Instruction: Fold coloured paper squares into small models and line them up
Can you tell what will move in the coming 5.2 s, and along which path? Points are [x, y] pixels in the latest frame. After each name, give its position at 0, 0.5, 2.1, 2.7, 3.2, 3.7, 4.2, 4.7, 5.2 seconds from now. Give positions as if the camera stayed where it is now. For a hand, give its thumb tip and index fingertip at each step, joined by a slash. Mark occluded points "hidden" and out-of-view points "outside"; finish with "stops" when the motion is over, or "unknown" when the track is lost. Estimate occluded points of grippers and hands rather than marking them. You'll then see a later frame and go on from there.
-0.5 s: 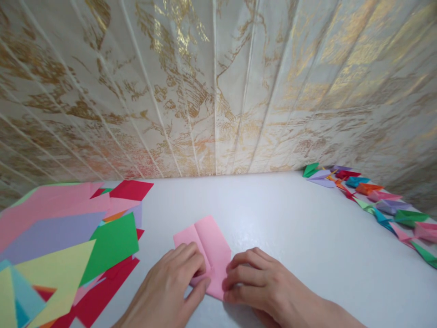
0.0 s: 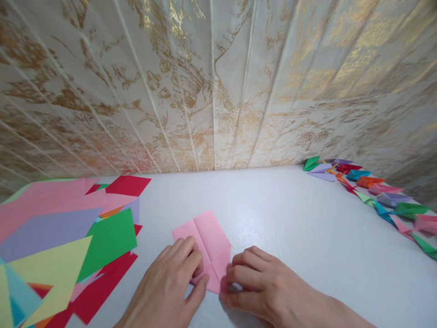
left hand: [197, 269]/[197, 284] [198, 271]/[201, 275] [172, 301]/[201, 280] [204, 294]/[205, 285] unknown
right hand: [231, 309]/[221, 308] [229, 309]/[216, 305] [220, 306]/[210, 297] [238, 272]/[221, 278] [226, 264]/[223, 267] [228, 262]/[223, 261] [245, 248]/[226, 243] [232, 275]/[221, 273] [227, 285]/[221, 272]

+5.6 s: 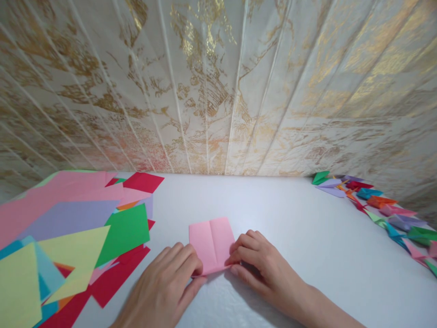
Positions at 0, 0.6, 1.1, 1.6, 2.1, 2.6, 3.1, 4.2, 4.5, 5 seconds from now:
pink folded paper sheet: [212, 246] [212, 245] [209, 244] [211, 245] [212, 245] [220, 196] [226, 223] stops
left hand: [200, 266]/[198, 279] [197, 260]/[190, 274] [195, 262]/[197, 263] [198, 267]/[200, 259] [189, 275]/[203, 254] [226, 234]/[233, 234] [223, 298]/[225, 255] [234, 261]/[236, 244] [231, 256]/[233, 247] [224, 244]/[219, 247]
right hand: [232, 265]/[228, 270] [227, 257]/[233, 263] [221, 261]/[230, 256] [223, 260]/[230, 257] [260, 261]/[232, 240] [248, 259]/[226, 239] [255, 246]/[229, 240] [248, 253]/[237, 246] [245, 250]/[239, 243] [234, 242]/[234, 247]

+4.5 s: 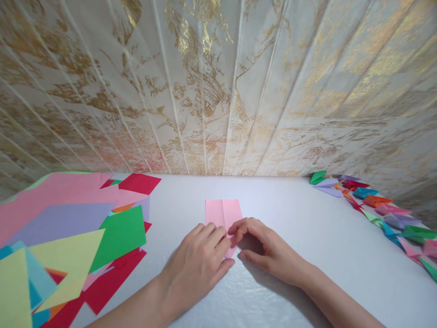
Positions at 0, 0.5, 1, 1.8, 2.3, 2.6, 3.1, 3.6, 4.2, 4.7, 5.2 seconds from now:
left hand: [229, 258]/[231, 249] [222, 245]/[217, 249] [220, 239]/[217, 247] [217, 233]/[216, 243] [222, 237]/[221, 241] [224, 239]/[222, 241] [219, 236]/[221, 242] [217, 237]/[220, 242] [228, 247]/[224, 241] [232, 244]/[229, 250] [213, 222]/[201, 245]
right hand: [243, 251]/[237, 245] [232, 243]/[232, 249] [232, 236]/[235, 244] [232, 234]/[232, 241] [233, 235]/[233, 239] [232, 238]/[231, 236] [231, 237]/[231, 236] [247, 243]/[233, 230] [241, 242]/[232, 242] [236, 238]/[235, 244] [232, 260]/[216, 243]

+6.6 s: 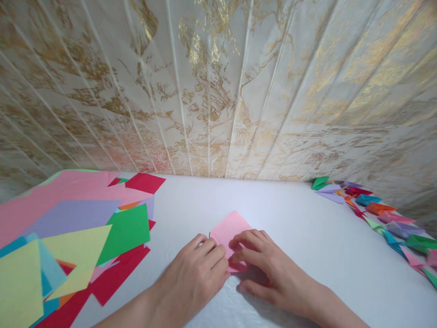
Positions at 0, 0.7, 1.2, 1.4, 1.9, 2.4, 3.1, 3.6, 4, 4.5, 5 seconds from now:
pink folded paper sheet: [230, 239] [226, 238] [226, 237] [226, 237] [225, 236] [225, 238] [226, 237] [229, 239] [204, 244] [208, 242] [205, 252]
left hand: [226, 266]/[226, 272] [210, 276]/[222, 274] [205, 281]/[225, 268] [202, 281]/[226, 265] [212, 283]/[227, 269] [208, 285]/[226, 272] [215, 288]/[230, 271] [215, 288]/[230, 271] [228, 309]/[226, 270] [209, 275]/[232, 270] [216, 284]/[222, 260]
right hand: [239, 283]/[233, 270] [233, 252]/[233, 256] [233, 256]/[235, 263] [231, 253]/[234, 258] [232, 251]/[232, 256] [232, 250]/[238, 256] [239, 246]/[244, 253] [247, 251]/[241, 241] [269, 231]/[260, 227] [237, 268]/[234, 264] [236, 274]/[223, 280]

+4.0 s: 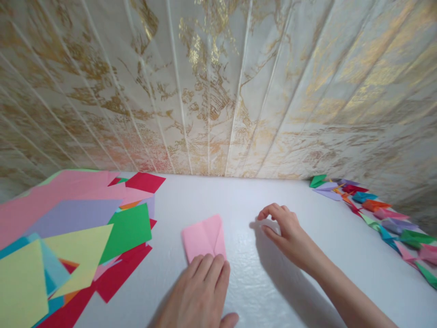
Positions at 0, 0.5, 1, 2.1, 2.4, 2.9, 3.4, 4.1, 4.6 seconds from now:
left hand: [230, 303]/[227, 266] [211, 271]/[233, 266] [217, 280]/[223, 256] [204, 258]/[201, 272] [205, 252]/[206, 262] [204, 251]/[205, 260] [202, 252]/[206, 259] [191, 282]/[213, 266] [182, 301]/[208, 273]
right hand: [268, 228]/[260, 224] [238, 264]/[235, 260] [237, 269]/[224, 275] [226, 263]/[223, 272] [224, 258]/[222, 263] [225, 259]/[221, 262] [221, 259]/[222, 274] [229, 276]/[216, 275] [227, 291]/[216, 284]

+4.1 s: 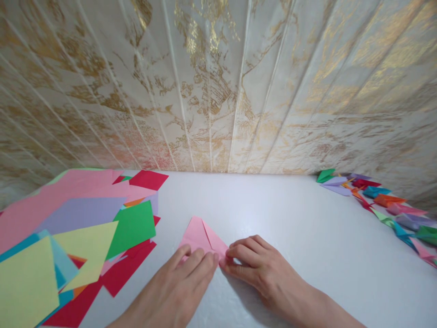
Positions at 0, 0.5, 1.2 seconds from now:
pink folded paper sheet: [203, 241] [204, 240] [212, 239]
left hand: [194, 279]/[217, 263] [186, 297]/[212, 270] [214, 283]/[228, 265]
right hand: [233, 274]/[220, 272] [231, 288]/[219, 281] [244, 283]/[226, 292]

